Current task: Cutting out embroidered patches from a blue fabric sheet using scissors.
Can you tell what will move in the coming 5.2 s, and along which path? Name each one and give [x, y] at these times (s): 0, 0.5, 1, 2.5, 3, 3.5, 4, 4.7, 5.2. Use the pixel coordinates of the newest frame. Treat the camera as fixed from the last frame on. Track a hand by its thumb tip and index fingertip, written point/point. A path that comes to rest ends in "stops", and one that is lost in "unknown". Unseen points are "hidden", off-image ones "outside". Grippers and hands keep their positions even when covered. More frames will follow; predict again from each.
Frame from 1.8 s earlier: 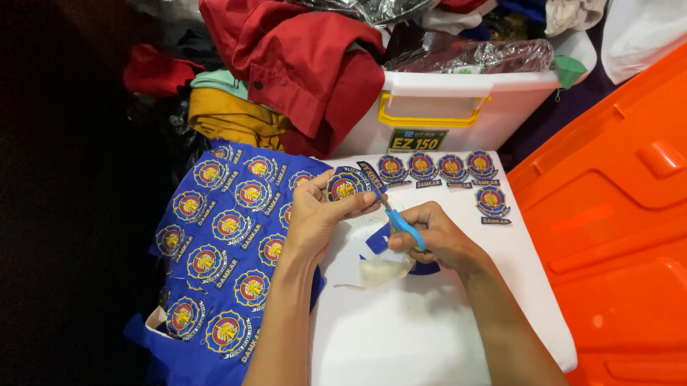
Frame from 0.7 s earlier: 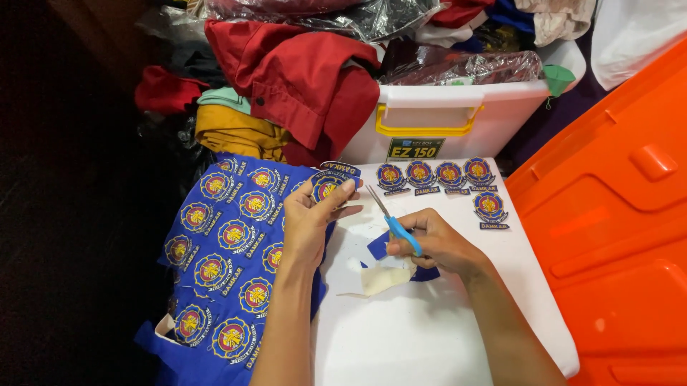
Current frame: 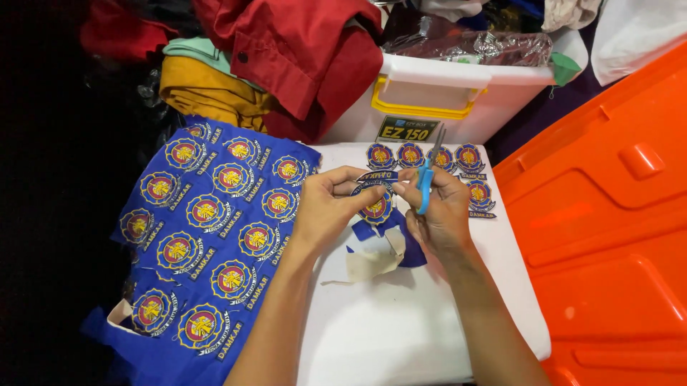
blue-handled scissors: [426, 174] [425, 175] [436, 180] [430, 170] [434, 166] [427, 180] [400, 203] [397, 211] [395, 213]
embroidered DAMKAR patch: [375, 198] [376, 200] [360, 188] [385, 196] [386, 199] [354, 184] [338, 174] [341, 183] [339, 182]
left hand: [387, 193]/[380, 177] [381, 186]/[378, 177] [369, 169]/[366, 161] [394, 185]/[390, 170] [394, 187]/[389, 173] [361, 168]/[357, 163] [344, 156]/[342, 153] [355, 169]/[350, 163] [357, 164]/[353, 160]
right hand: [393, 181]/[408, 189] [394, 183]/[410, 190] [399, 197]/[410, 204] [396, 183]/[415, 190] [400, 182]/[411, 184] [403, 193]/[432, 200] [385, 230]/[410, 231] [393, 236]/[407, 244] [386, 242]/[406, 244]

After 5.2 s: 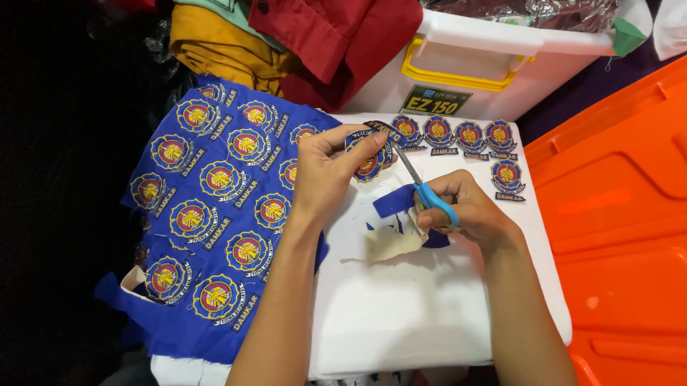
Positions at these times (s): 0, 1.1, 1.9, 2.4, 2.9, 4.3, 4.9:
blue-handled scissors: [424, 191] [413, 179] [413, 178] [413, 178] [416, 178] [418, 184] [418, 184]
embroidered DAMKAR patch: [368, 153] [370, 150] [370, 151] [370, 151] [371, 150] [380, 159] [381, 163]
left hand: [390, 134]/[385, 129] [388, 134]/[377, 116] [389, 136]/[377, 116] [389, 136]/[376, 116] [386, 133]/[373, 114] [391, 145]/[380, 120] [390, 154]/[383, 125]
right hand: [413, 220]/[433, 224] [393, 200]/[431, 200] [395, 197]/[432, 200] [394, 200]/[430, 199] [400, 197]/[433, 198] [397, 217]/[420, 216] [398, 215]/[422, 217]

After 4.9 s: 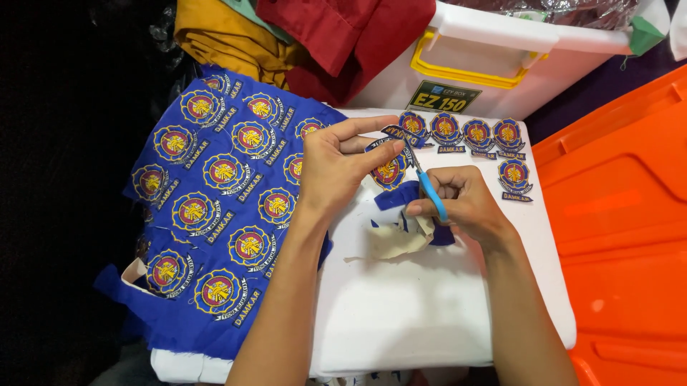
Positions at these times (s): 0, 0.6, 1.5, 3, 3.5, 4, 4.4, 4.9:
blue-handled scissors: [425, 181] [425, 179] [487, 149] [480, 142] [483, 140] [456, 170] [437, 179] [436, 177]
embroidered DAMKAR patch: [389, 160] [389, 158] [411, 173] [419, 171] [418, 170] [405, 159] [392, 154] [390, 155]
left hand: [398, 150]/[391, 120] [404, 145]/[396, 118] [429, 159]/[421, 137] [429, 158]/[423, 140] [430, 156]/[422, 139] [416, 142]/[403, 123] [406, 134]/[396, 113] [405, 137]/[394, 116]
right hand: [404, 213]/[429, 215] [409, 206]/[430, 211] [444, 158]/[456, 145] [439, 159]/[452, 154] [445, 161]/[455, 155] [428, 194]/[449, 186] [417, 204]/[445, 202] [415, 199]/[446, 198]

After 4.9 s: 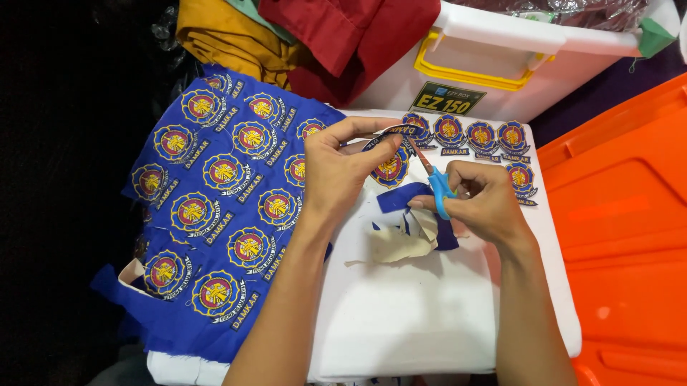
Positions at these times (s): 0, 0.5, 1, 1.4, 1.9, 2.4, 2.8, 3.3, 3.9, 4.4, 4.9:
blue-handled scissors: [437, 180] [436, 179] [437, 179] [438, 180] [452, 181] [445, 183] [445, 182] [443, 179] [436, 182] stops
embroidered DAMKAR patch: [391, 157] [390, 157] [392, 157] [392, 157] [389, 156] [407, 162] [416, 168] [416, 173] [408, 172] stops
left hand: [405, 138]/[395, 117] [407, 138]/[394, 116] [408, 142]/[395, 119] [407, 144]/[392, 121] [401, 139]/[389, 117] [412, 141]/[402, 129] [423, 147]/[412, 138] [425, 147]/[416, 131] stops
right hand: [415, 201]/[447, 202] [416, 199]/[449, 197] [416, 199]/[453, 196] [418, 198]/[455, 199] [430, 206]/[460, 204] [422, 212]/[438, 207] [421, 209]/[437, 204] [417, 208]/[431, 202] [415, 211]/[428, 204] [411, 208]/[426, 203] [406, 205]/[421, 200]

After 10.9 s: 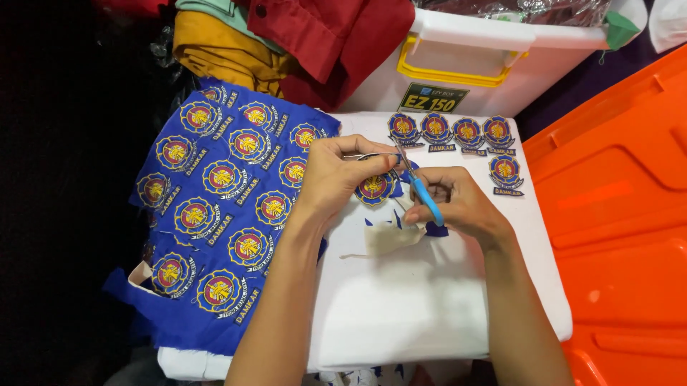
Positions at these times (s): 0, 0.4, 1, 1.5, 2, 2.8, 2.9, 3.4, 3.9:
blue-handled scissors: [419, 187] [418, 188] [416, 189] [434, 175] [429, 177] [407, 180] stops
embroidered DAMKAR patch: [376, 181] [371, 184] [369, 184] [370, 180] [360, 157] [357, 134] [355, 133] [358, 136] [352, 129]
left hand: [400, 162]/[394, 155] [398, 161]/[394, 156] [396, 165]/[390, 159] [393, 157]/[389, 155] [392, 152]/[379, 120] [396, 137]/[381, 135] [396, 137]/[381, 135] [389, 138]/[375, 128] [386, 131]/[372, 124]
right hand: [399, 218]/[416, 211] [399, 223]/[416, 215] [401, 221]/[423, 216] [412, 200]/[431, 201] [410, 204]/[430, 203] [386, 209]/[406, 209] [388, 209]/[406, 208] [387, 203]/[407, 205] [384, 203]/[400, 205]

